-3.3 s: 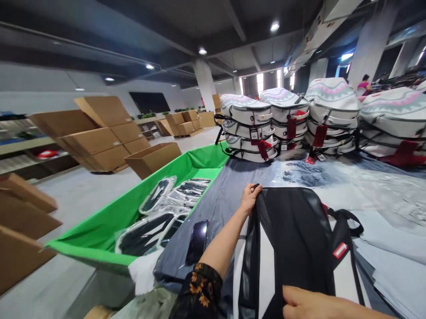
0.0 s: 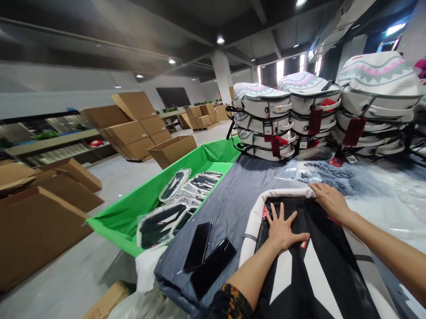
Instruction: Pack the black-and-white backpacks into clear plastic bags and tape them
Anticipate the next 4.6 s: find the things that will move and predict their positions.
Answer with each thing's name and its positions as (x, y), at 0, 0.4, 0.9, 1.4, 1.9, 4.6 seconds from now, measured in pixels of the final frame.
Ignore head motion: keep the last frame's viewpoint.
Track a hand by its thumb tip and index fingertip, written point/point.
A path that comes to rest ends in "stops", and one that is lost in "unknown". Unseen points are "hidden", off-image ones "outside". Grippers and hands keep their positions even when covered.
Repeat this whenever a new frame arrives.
black-and-white backpack: (310, 261) (304, 264) (303, 267) (304, 268) (304, 267) hidden
left hand: (309, 235)/(296, 211) (308, 224)/(307, 210) (305, 244)/(305, 248) (306, 291)/(305, 279) (289, 263)/(298, 251) unknown
right hand: (314, 199)/(306, 192) (316, 198)/(311, 192) (301, 260)/(290, 245) (302, 281)/(291, 270) outside (339, 225)/(341, 221)

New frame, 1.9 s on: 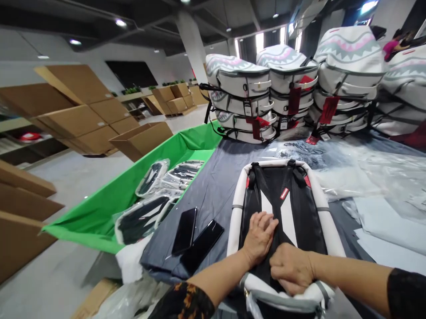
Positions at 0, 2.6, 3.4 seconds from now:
black-and-white backpack: (283, 232) hidden (277, 224)
right hand: (278, 282)/(277, 282) (311, 194)/(313, 190) (315, 160)/(319, 160)

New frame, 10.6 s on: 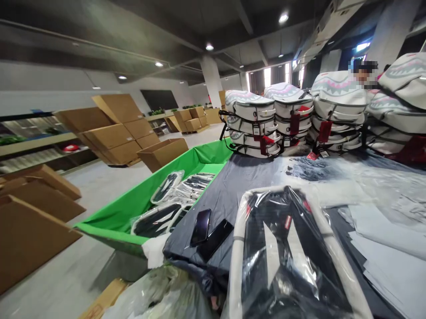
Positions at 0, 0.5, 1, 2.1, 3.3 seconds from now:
white tissue paper sheet: hidden (317, 273) (311, 270) (334, 275) (322, 287)

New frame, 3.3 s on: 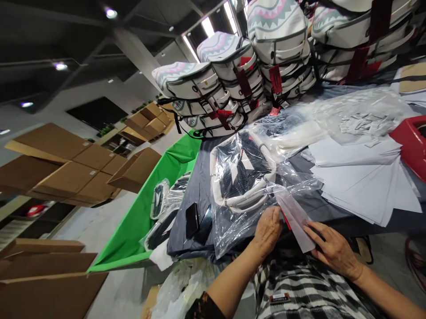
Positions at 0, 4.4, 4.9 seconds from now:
clear plastic bag: (252, 184) (258, 196) (266, 192)
left hand: (277, 220)/(284, 208) (229, 272)/(232, 276) (224, 262)/(230, 255)
right hand: (316, 239)/(301, 227) (330, 197)/(338, 205) unknown

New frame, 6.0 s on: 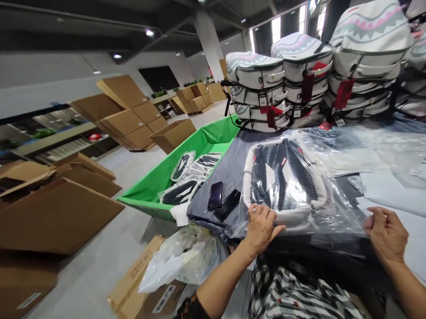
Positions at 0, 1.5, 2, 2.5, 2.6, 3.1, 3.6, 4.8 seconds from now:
black-and-white backpack: (284, 184) (275, 184) (277, 184) (282, 182) (280, 182) (278, 181) (279, 183) hidden
clear plastic bag: (293, 191) (286, 190) (287, 190) (290, 186) (287, 186) (284, 185) (289, 186) hidden
strip of clear tape: hidden hidden outside outside (406, 223) (307, 191) hidden hidden
left hand: (285, 225)/(276, 217) (284, 212)/(272, 217) (283, 212)/(271, 217) (277, 211)/(273, 215) (277, 211)/(274, 214) (277, 212)/(274, 214) (262, 217)/(256, 214) unknown
right hand: (372, 205)/(369, 209) outside outside (400, 216)/(407, 233) (327, 217)/(340, 223) (300, 196)/(306, 194) (291, 226)/(296, 211) outside

